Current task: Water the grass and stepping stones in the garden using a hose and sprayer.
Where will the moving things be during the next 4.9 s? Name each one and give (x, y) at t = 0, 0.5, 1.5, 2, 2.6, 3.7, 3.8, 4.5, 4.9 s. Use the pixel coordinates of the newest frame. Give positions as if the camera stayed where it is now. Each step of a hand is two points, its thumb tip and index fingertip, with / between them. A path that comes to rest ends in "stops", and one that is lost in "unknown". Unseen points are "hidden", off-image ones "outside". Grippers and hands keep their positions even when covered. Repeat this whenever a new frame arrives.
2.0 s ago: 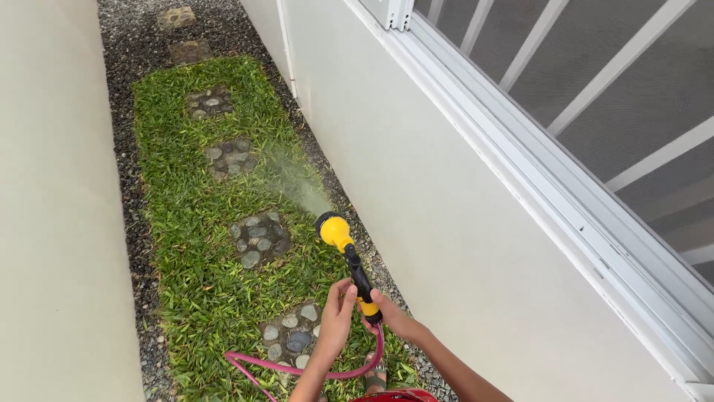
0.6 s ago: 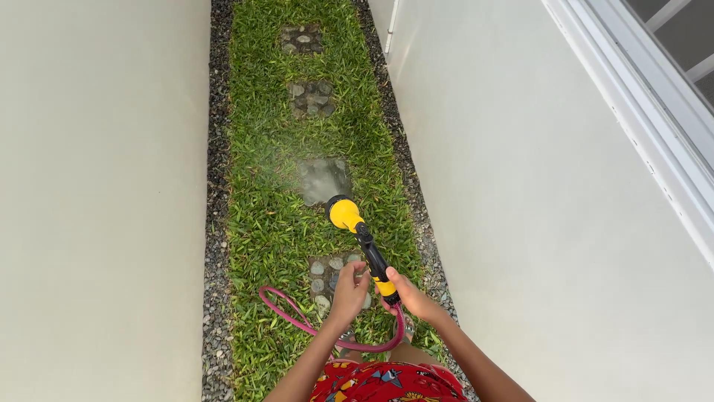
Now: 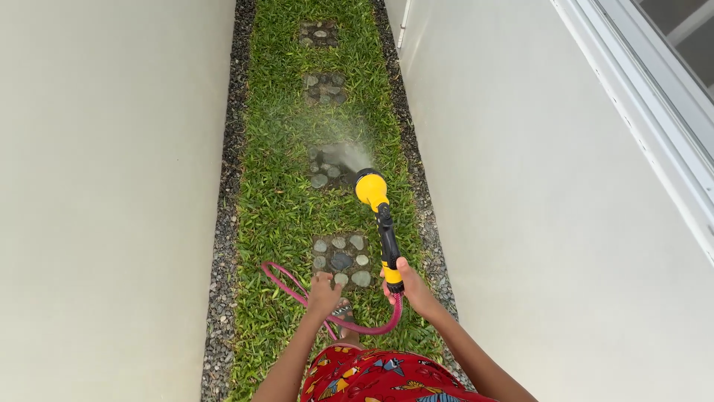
yellow and black spray nozzle: (383, 221) (415, 272) outside outside outside outside outside outside outside
pink garden hose: (303, 299) (327, 359) outside outside outside outside outside outside outside
left hand: (340, 283)/(330, 273) (377, 337)/(366, 324) outside outside outside outside outside outside outside
right hand: (401, 259)/(383, 276) (435, 323)/(406, 330) outside outside outside outside outside outside outside

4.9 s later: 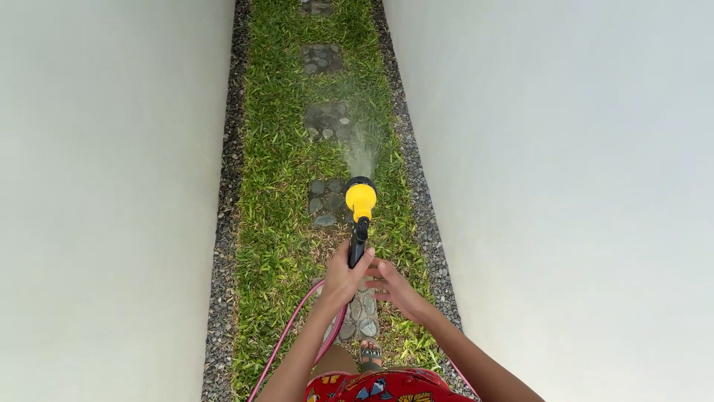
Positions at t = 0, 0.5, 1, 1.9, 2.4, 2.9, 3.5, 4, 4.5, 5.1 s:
yellow and black spray nozzle: (360, 226) (379, 261) (357, 288) (340, 272) (343, 257) (346, 249) (325, 243) (293, 264) (274, 315) (306, 289)
pink garden hose: (292, 318) (301, 310) (290, 321) (282, 333) (376, 295) (373, 293) (363, 289) (351, 287) (337, 283) (348, 285)
left hand: (372, 251)/(360, 255) (383, 286)/(368, 285) (360, 313)/(345, 313) (350, 301)/(338, 298) (349, 284)/(336, 276) (354, 273)/(339, 273) (339, 266)/(326, 273) (307, 282)/(296, 295) (287, 333)/(275, 343) (316, 310)/(309, 314)
right hand: (386, 264)/(369, 258) (408, 297)/(400, 293) (397, 325)/(391, 317) (388, 329)/(380, 322) (393, 320)/(386, 313) (389, 316)/(382, 310) (385, 310)/(379, 304) (384, 313)/(378, 307) (375, 317)/(369, 311) (384, 320)/(377, 312)

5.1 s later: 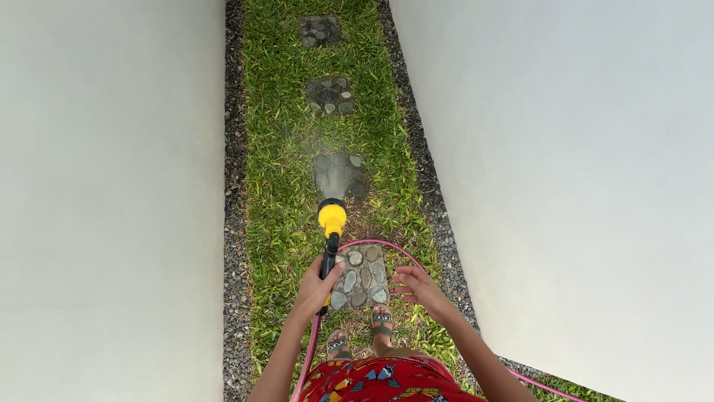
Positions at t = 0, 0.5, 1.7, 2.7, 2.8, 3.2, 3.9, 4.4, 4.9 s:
yellow and black spray nozzle: (331, 246) (365, 247) (369, 266) (381, 237) (385, 234) (376, 217) (307, 262) (275, 305) (337, 317)
pink garden hose: (370, 241) (314, 276) (316, 273) (316, 272) (316, 271) (314, 277) (354, 247) (322, 266) (292, 336)
left hand: (343, 264)/(335, 270) (371, 270)/(359, 272) (374, 287)/(357, 286) (387, 261)/(371, 259) (390, 256)/(373, 256) (383, 239)/(369, 236) (318, 277)/(308, 287) (289, 316)/(283, 328) (345, 341)/(340, 345)
right hand: (404, 274)/(396, 269) (410, 277)/(402, 272) (409, 279)/(402, 274) (408, 275)/(401, 271) (408, 274)/(401, 270) (409, 274)/(402, 269) (393, 278)/(386, 273) (360, 324)/(357, 308) (333, 367)/(319, 362)

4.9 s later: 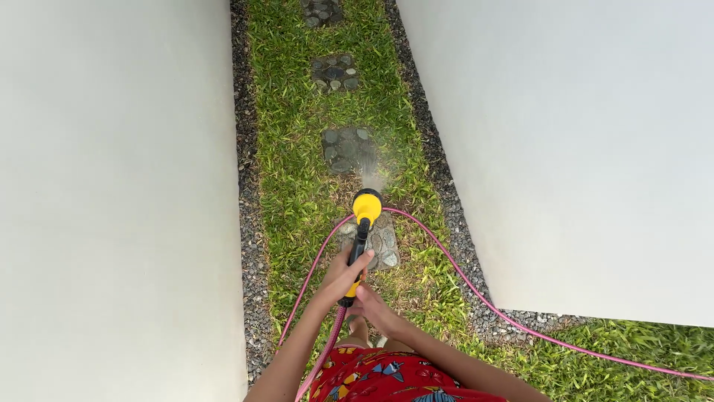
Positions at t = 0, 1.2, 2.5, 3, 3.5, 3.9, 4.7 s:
yellow and black spray nozzle: (361, 234) (543, 342) outside outside outside outside outside
pink garden hose: (321, 251) outside outside outside outside outside outside
left hand: (370, 252)/(364, 261) outside outside outside outside outside outside
right hand: (358, 285)/(344, 288) (555, 381)/(509, 390) outside outside outside outside outside

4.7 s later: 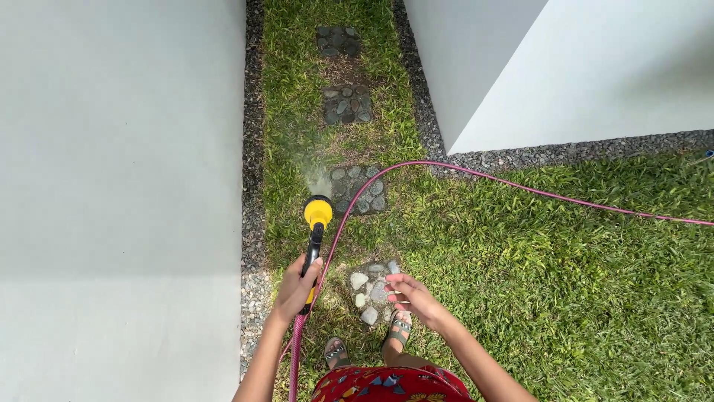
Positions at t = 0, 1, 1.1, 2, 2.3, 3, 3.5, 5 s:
yellow and black spray nozzle: (316, 241) (423, 187) (420, 170) (390, 48) (387, 8) (369, 5) (336, 32) (320, 135)
pink garden hose: (359, 193) (389, 159) (386, 151) (421, 52) (415, 41) (403, 54) (389, 70) (354, 121)
left hand: (322, 262)/(318, 273) (426, 204)/(414, 213) (420, 187)/(407, 195) (386, 57)/(375, 71) (388, 18)/(377, 31) (377, 16)/(375, 27) (344, 38)/(347, 50) (326, 137)/(322, 154)
right hand: (394, 282)/(385, 280) (449, 232)/(439, 231) (443, 218)/(433, 218) (397, 107)/(390, 111) (402, 83)/(395, 87) (412, 72)/(404, 79) (404, 85)/(397, 90) (373, 125)/(368, 130)

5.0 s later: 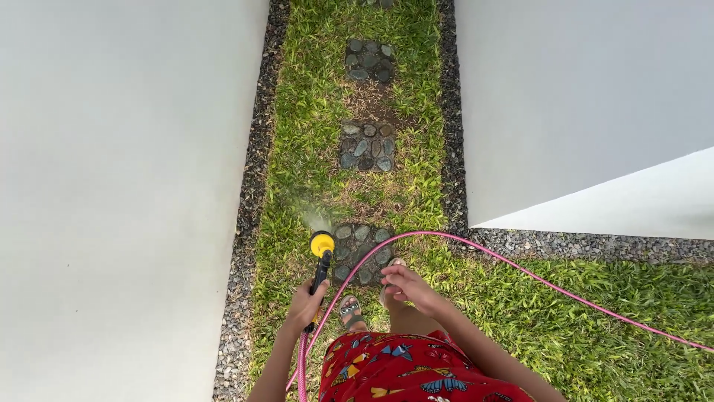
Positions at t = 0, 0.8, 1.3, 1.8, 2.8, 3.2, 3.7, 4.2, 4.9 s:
yellow and black spray nozzle: (321, 269) (351, 171) (390, 136) (384, 130) (417, 133) (427, 177) (417, 238) (396, 247) (433, 345)
pink garden hose: (368, 256) (400, 242) (420, 234) (428, 233) (433, 229) (437, 231) (470, 237) (446, 260) outside
left hand: (328, 281)/(321, 294) (358, 187)/(354, 195) (397, 156)/(398, 161) (394, 148)/(391, 157) (422, 156)/(420, 160) (427, 195)/(418, 204) (414, 259)/(401, 262) (401, 272)/(396, 276) outside/(437, 391)
right hand: (391, 275)/(383, 273) (419, 250)/(411, 247) (437, 242)/(427, 240) (445, 241)/(434, 237) (446, 243)/(436, 239) (444, 255)/(434, 251) (421, 300)/(413, 293) (395, 329)/(397, 297) (434, 390)/(408, 371)

